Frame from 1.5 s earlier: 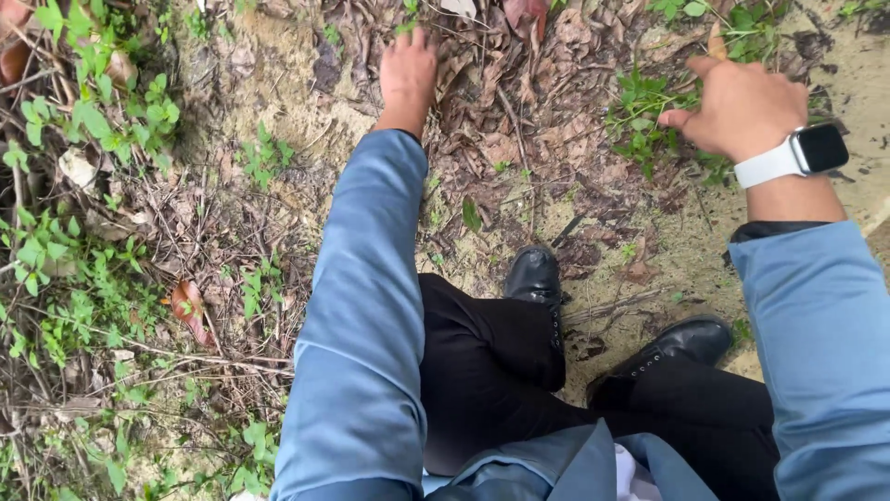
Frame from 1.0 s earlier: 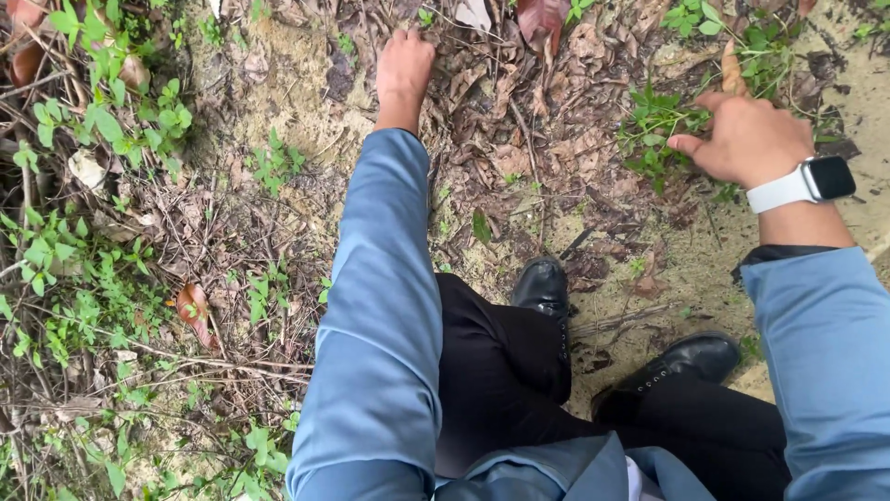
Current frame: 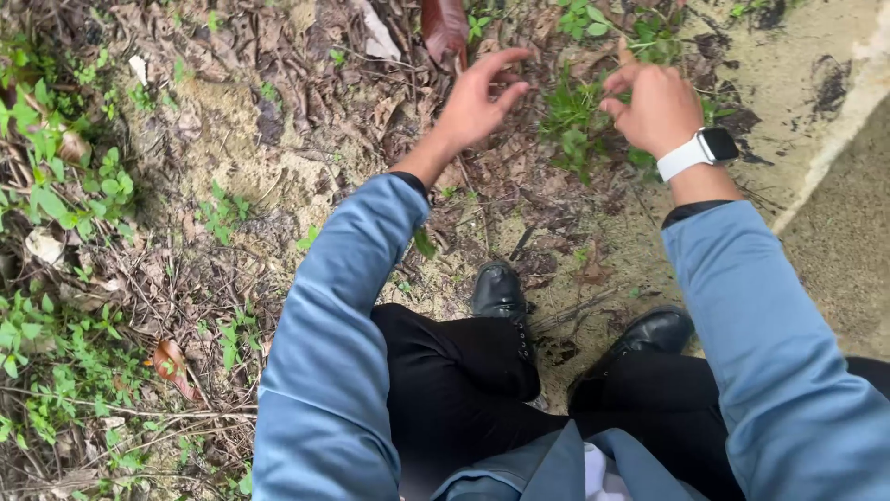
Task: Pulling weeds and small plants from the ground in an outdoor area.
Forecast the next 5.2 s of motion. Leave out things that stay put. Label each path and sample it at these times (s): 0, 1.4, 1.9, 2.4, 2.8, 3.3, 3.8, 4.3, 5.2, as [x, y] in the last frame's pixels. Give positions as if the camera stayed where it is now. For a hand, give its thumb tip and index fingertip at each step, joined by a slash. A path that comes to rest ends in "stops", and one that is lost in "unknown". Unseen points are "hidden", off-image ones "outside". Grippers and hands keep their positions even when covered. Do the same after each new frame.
left hand: [524, 87]/[529, 50] outside outside outside outside outside outside outside outside
right hand: [606, 105]/[609, 90] outside outside outside outside outside outside outside outside

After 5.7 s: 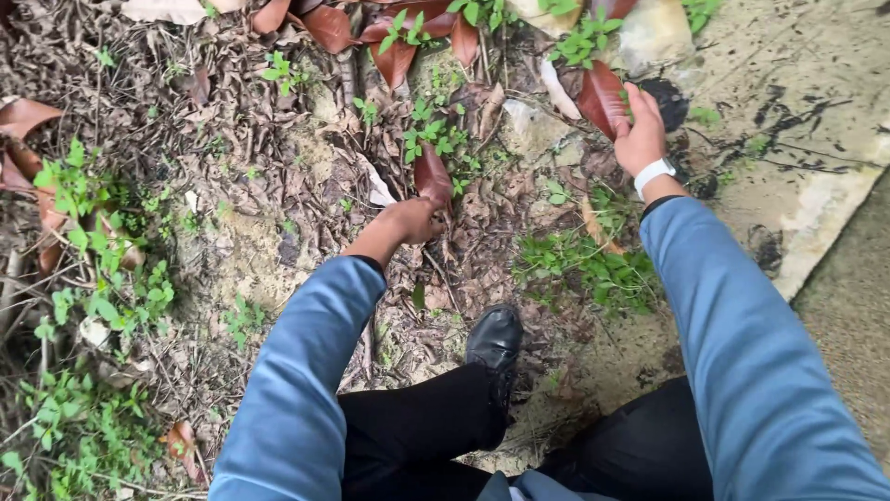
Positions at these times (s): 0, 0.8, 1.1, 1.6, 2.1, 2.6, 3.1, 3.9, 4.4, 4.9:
large glossy red-brown ribbed leaf: [602, 97] [615, 186] [628, 186] [629, 195] stops
tiny feathery green weed tuft: [704, 117] [704, 117] [704, 117] [704, 117] [712, 136] [672, 175] hidden hidden hidden hidden
left hand: [444, 228]/[442, 203] [469, 221]/[475, 199] [481, 212]/[484, 185] [429, 224]/[429, 200] [407, 245]/[403, 223] [428, 238]/[427, 213] [451, 221]/[451, 196] [411, 242]/[407, 218] [413, 252]/[413, 229] [457, 255]/[461, 230]
right hand: [625, 120]/[632, 81] [639, 202]/[635, 201] [622, 231]/[628, 214] [711, 158]/[721, 127] [738, 143]/[725, 136] [675, 172]/[679, 165] [741, 206]/[748, 191] [736, 196]/[729, 199] [705, 207]/[717, 195] [689, 206]/[685, 208]

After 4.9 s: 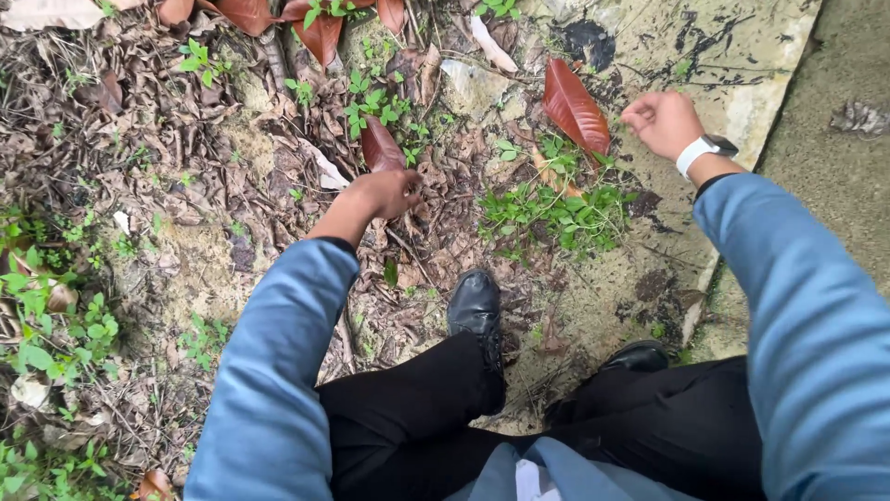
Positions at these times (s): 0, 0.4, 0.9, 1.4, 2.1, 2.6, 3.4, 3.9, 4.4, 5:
leafy green weed clump: [374, 104] [374, 104] [374, 104] [374, 104] [383, 106] [379, 101] [550, 177] hidden hidden hidden
left hand: [420, 200]/[421, 178] [422, 177]/[422, 156] [380, 204]/[379, 184] [351, 144]/[352, 125] [412, 120]/[405, 100] [418, 106]/[412, 105] [554, 193]/[576, 158] [423, 152]/[426, 141] [427, 149]/[436, 146] [503, 147]/[529, 110]
right hand: [630, 115]/[627, 118] [631, 114]/[628, 107] [619, 125]/[615, 118] [632, 108]/[637, 110] [581, 165]/[573, 149] [575, 163]/[569, 150] [571, 176]/[567, 144] [583, 174]/[581, 147] [588, 176]/[586, 158] [593, 180]/[590, 160]

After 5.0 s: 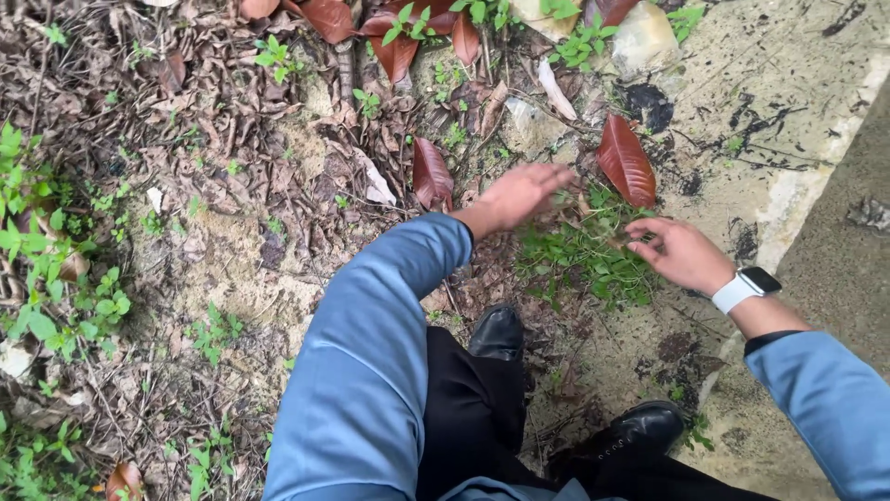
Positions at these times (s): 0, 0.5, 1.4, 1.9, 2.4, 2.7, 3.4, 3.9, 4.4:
green weed with pointed leaves: [583, 45] [583, 45] outside [571, 204] hidden hidden hidden hidden hidden
small fine-leaved green weed: [448, 78] [448, 78] [448, 78] [448, 78] [448, 78] [448, 78] [448, 78] [448, 78] [430, 68]
left hand: [543, 202]/[576, 172] [571, 64]/[605, 35] [592, 86]/[592, 91] [550, 190]/[566, 157] [458, 139]/[456, 138] [462, 136]/[460, 134] [466, 177]/[515, 125] [427, 109]/[445, 71] [439, 90]/[445, 81]
right hand: [632, 249]/[628, 228] [677, 285]/[668, 259] [713, 330]/[706, 291] [688, 336]/[678, 298] [691, 339]/[684, 298] [706, 346]/[697, 306] [701, 330]/[692, 290] [691, 332]/[684, 293] [677, 319]/[669, 291]

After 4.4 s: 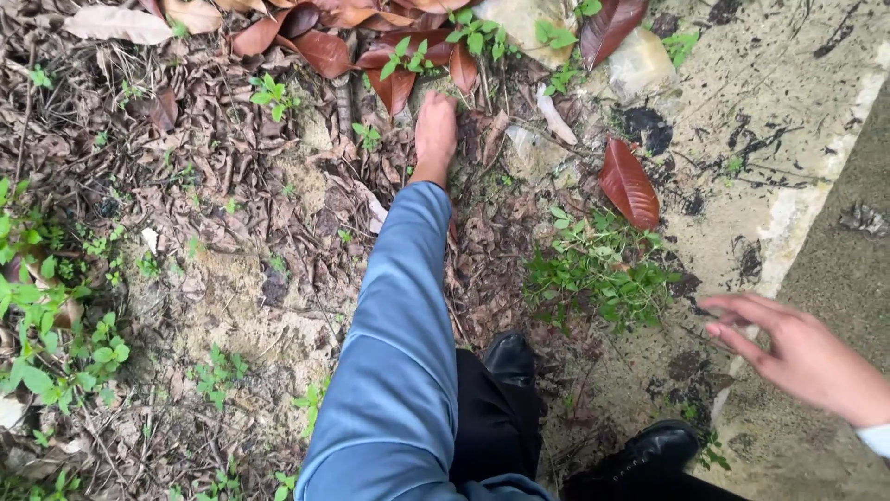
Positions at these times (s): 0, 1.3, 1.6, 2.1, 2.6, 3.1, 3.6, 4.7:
small green seedling: [367, 136] hidden [372, 142] [544, 198] [573, 251] hidden hidden hidden
left hand: [448, 112]/[452, 103] [373, 159]/[367, 128] [380, 160]/[377, 158] [557, 204]/[555, 197] [569, 263]/[570, 246] [501, 245]/[521, 209] [501, 232]/[502, 213] [523, 285]/[576, 265]
right hand: [709, 339]/[696, 309] [599, 256]/[590, 223] [618, 253]/[610, 229] [614, 254]/[615, 216] [618, 267]/[617, 249] [641, 286]/[642, 264] [660, 287]/[660, 273] [630, 294]/[622, 274]

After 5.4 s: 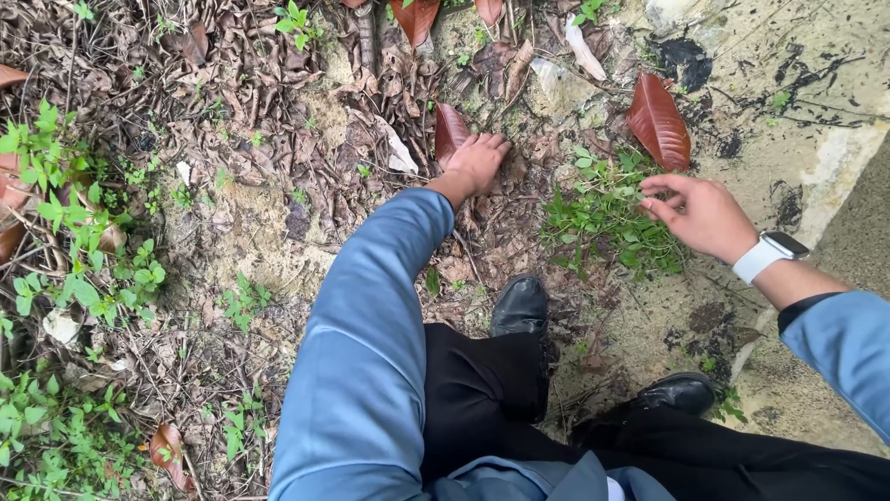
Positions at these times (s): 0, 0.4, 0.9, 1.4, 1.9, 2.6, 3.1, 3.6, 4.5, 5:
left hand: [494, 179]/[507, 141] [459, 139]/[476, 112] [468, 121]/[470, 113] [602, 167]/[607, 164] [541, 158]/[549, 122] [490, 80]/[484, 43] [505, 75]/[504, 33] [450, 128]/[452, 103] [445, 120]/[448, 99] [366, 169]/[361, 151]
right hand: [647, 205]/[641, 188] [646, 204]/[640, 190] [643, 209]/[639, 194] [632, 184]/[623, 158] [664, 188]/[654, 175] [737, 80]/[734, 65] outside outside [611, 140]/[593, 127] [491, 78]/[477, 62]

